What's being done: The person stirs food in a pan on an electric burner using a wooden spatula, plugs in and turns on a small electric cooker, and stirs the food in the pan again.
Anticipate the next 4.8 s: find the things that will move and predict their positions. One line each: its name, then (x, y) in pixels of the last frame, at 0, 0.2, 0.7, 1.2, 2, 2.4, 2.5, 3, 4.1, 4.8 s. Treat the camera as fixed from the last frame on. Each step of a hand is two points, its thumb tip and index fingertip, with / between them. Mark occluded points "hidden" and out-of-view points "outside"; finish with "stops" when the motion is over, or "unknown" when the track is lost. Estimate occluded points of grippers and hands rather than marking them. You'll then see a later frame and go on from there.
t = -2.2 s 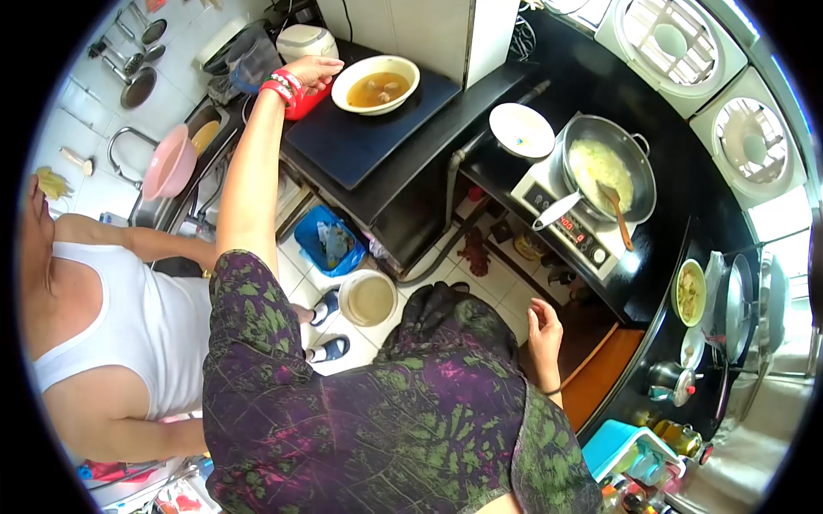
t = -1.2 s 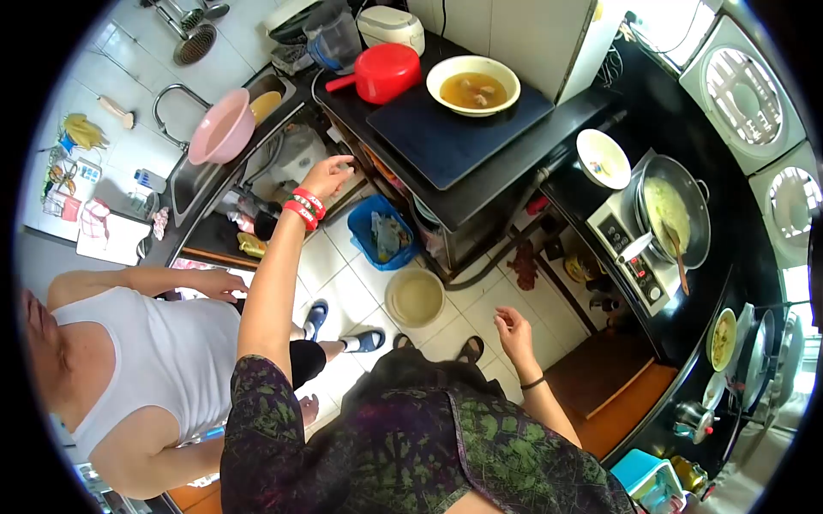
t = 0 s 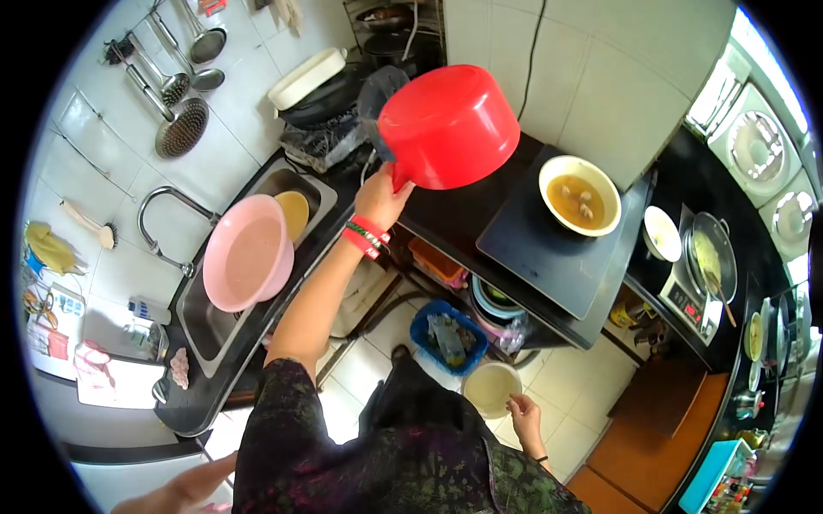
red plastic water scoop: (447, 127) (340, 67) (277, 154) (294, 196) (279, 203) stops
black induction cooktop power cord: (531, 58) (531, 58) (531, 58) (531, 58) outside (514, 28) (488, 45) (421, 232) (401, 175) (401, 175)
left hand: (413, 179)/(397, 171) (328, 128)/(318, 130) (309, 160)/(310, 168) (326, 181)/(334, 183) (340, 142)/(341, 144) (343, 139)/(345, 139) (345, 136)/(346, 137) (350, 115)/(347, 114) (378, 61)/(379, 58) (343, 80)/(349, 69)
right hand: (511, 402)/(511, 397) (494, 367)/(493, 364) (466, 278)/(467, 273) (578, 22)/(581, 25) unknown

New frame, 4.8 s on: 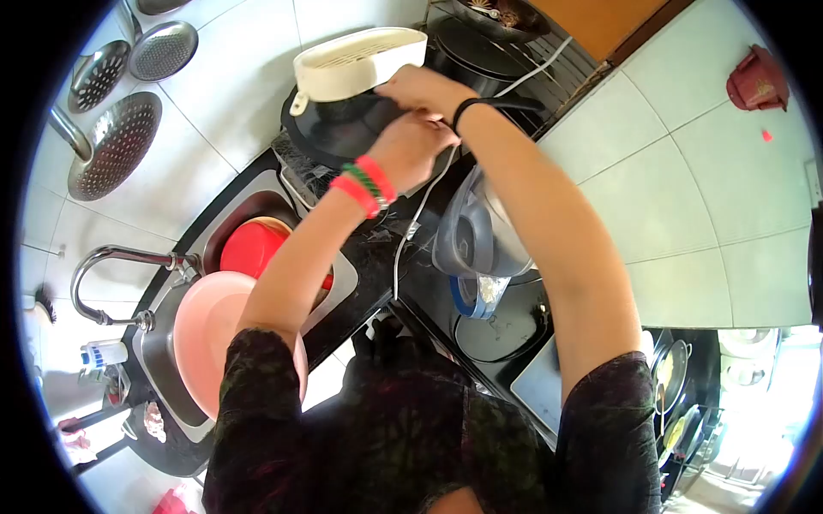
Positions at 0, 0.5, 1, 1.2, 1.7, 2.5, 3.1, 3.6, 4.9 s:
black electric cooker power cord: (411, 105) (422, 21) (635, 103) (648, 115) (664, 160) (704, 248) (701, 256) (710, 223) (713, 228)
cream oblong steamer tray: (359, 63) (358, 24) (354, 52) stops
left hand: (436, 145)/(454, 127) (329, 59)/(336, 18) (349, 82)/(347, 47) (488, 30)/(499, 59) (576, 11)/(582, 16) (751, 180)/(746, 193) (759, 216)/(755, 230) (775, 221)/(770, 229) (777, 219)/(772, 236)
right hand: (376, 95)/(393, 98) (441, 23)/(453, 28) (639, 60)/(623, 62) (663, 80)/(642, 74) (664, 171)/(660, 170) (778, 244)/(770, 236) (802, 221)/(791, 212) unknown

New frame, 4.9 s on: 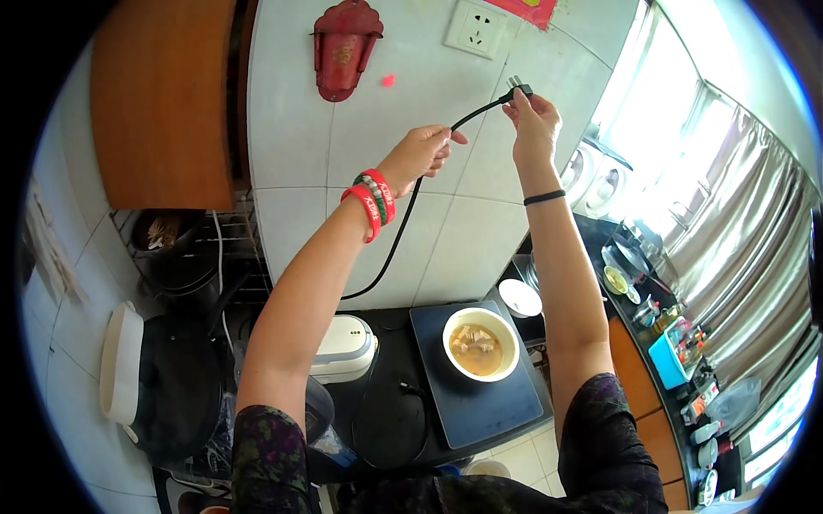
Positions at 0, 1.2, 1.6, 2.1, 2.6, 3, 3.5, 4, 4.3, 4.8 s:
black induction cooktop power cord: (383, 464) (383, 464) (383, 464) (383, 464) (383, 464) (383, 464) (383, 464) (383, 464) (383, 464) (389, 447)
black electric cooker power cord: (405, 221) (406, 222) (466, 86) (423, 141) (391, 191) (393, 188) (388, 190) (315, 321) stops
clear pitcher with blue handle: (319, 414) (319, 414) (319, 414) (319, 414) (319, 414) (319, 414) (319, 414) (319, 414) (319, 414) (303, 421)
left hand: (450, 129)/(462, 145) (459, 104)/(466, 117) (456, 105)/(460, 117) (406, 152)/(389, 140) (296, 147)/(296, 135) (257, 156)/(260, 146) (275, 144)/(277, 137) (285, 242)/(288, 213) (380, 423)/(376, 401) (367, 457)/(326, 465)
right hand: (520, 88)/(524, 93) (474, 43)/(488, 43) (477, 41)/(488, 42) (486, 28)/(498, 33) (469, 35)/(485, 41) (478, 37)/(497, 45) (476, 35)/(509, 49) (537, 205)/(537, 227) (489, 409)/(494, 418) (380, 456)/(378, 440)

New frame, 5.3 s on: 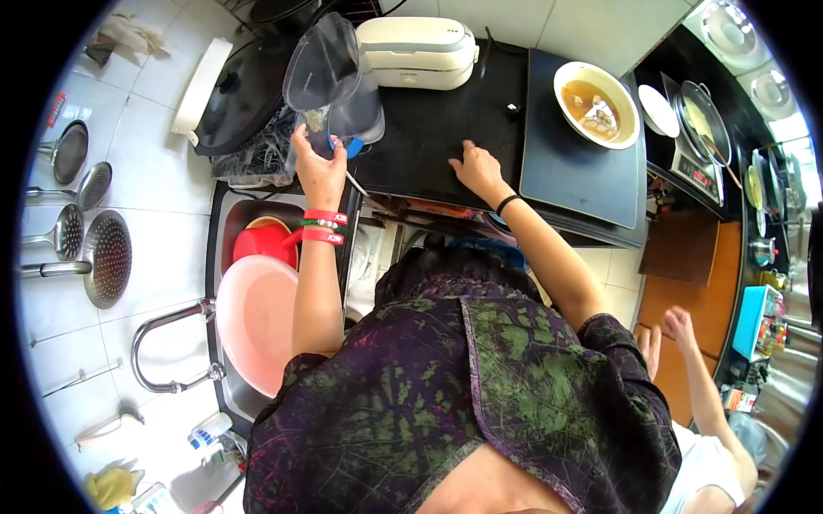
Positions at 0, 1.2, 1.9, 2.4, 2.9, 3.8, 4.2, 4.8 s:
black induction cooktop power cord: (463, 139) (452, 119) (455, 131) (455, 120) (463, 155) stops
small cream electric cooker: (415, 53) (415, 53) (415, 53) (415, 53) (415, 53) (414, 52) (415, 48) (439, 44)
left hand: (336, 140)/(308, 125) (348, 125)/(341, 133) (248, 110)/(253, 103) (242, 24)/(259, 24) outside/(329, 7) (363, 27)/(366, 47) (368, 17)/(371, 40) (390, 15)/(398, 36)
right hand: (455, 161)/(467, 150) (408, 133)/(435, 104) (447, 143)/(452, 133) (449, 128)/(447, 127) (479, 83)/(482, 77) (480, 62)/(464, 69) (476, 61)/(464, 66) (502, 48)/(487, 50)

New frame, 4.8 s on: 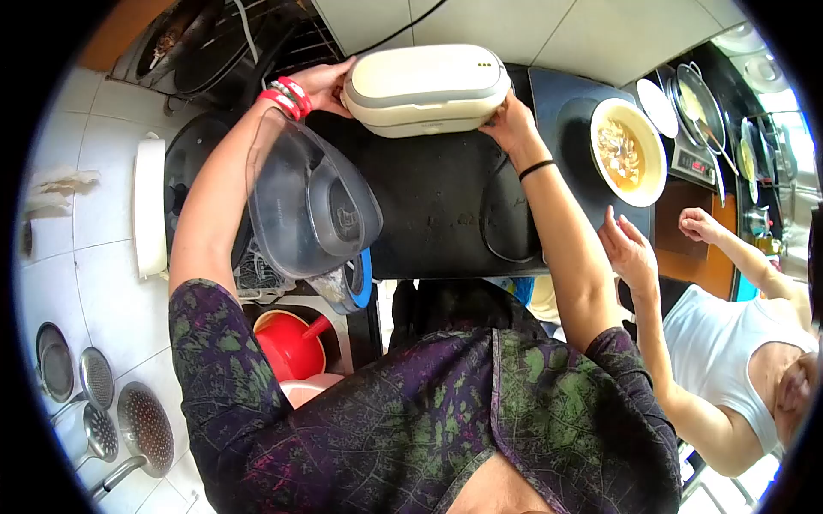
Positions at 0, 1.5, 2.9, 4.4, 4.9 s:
left hand: (355, 58)/(369, 82) (431, 83)/(432, 46) (434, 87)/(438, 49) (317, 166)/(284, 85) (273, 217)/(249, 197)
right hand: (507, 86)/(485, 86) (432, 133)/(448, 148) (431, 134)/(446, 157) (479, 256)/(469, 252) (477, 260)/(469, 257)

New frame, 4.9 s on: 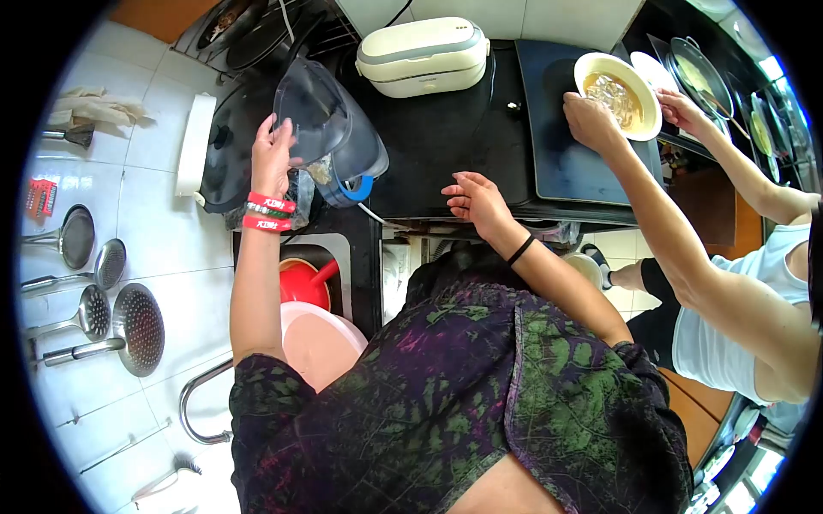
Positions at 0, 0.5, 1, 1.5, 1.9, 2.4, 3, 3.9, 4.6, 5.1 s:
black induction cooktop power cord: (476, 148) (476, 148) (483, 190) (413, 132) (468, 181) (468, 197) stops
clear pitcher with blue handle: (331, 126) (331, 102) stops
left hand: (289, 121)/(275, 117) (280, 97)/(279, 85) (314, 92)/(300, 71) (423, 200)/(420, 191) (416, 186)/(417, 181) (431, 179)/(424, 174) (455, 181)/(447, 174) (514, 251)/(510, 244) (496, 250)/(492, 244) (498, 292)/(489, 283)
right hand: (459, 173)/(455, 176) (467, 179)/(468, 178) (503, 207)/(502, 202) (383, 163)/(385, 156) (447, 182)/(450, 187) (447, 215)/(455, 230) (512, 186)/(509, 198) (562, 252)/(558, 259) (527, 265)/(525, 273) (539, 296)/(537, 303)

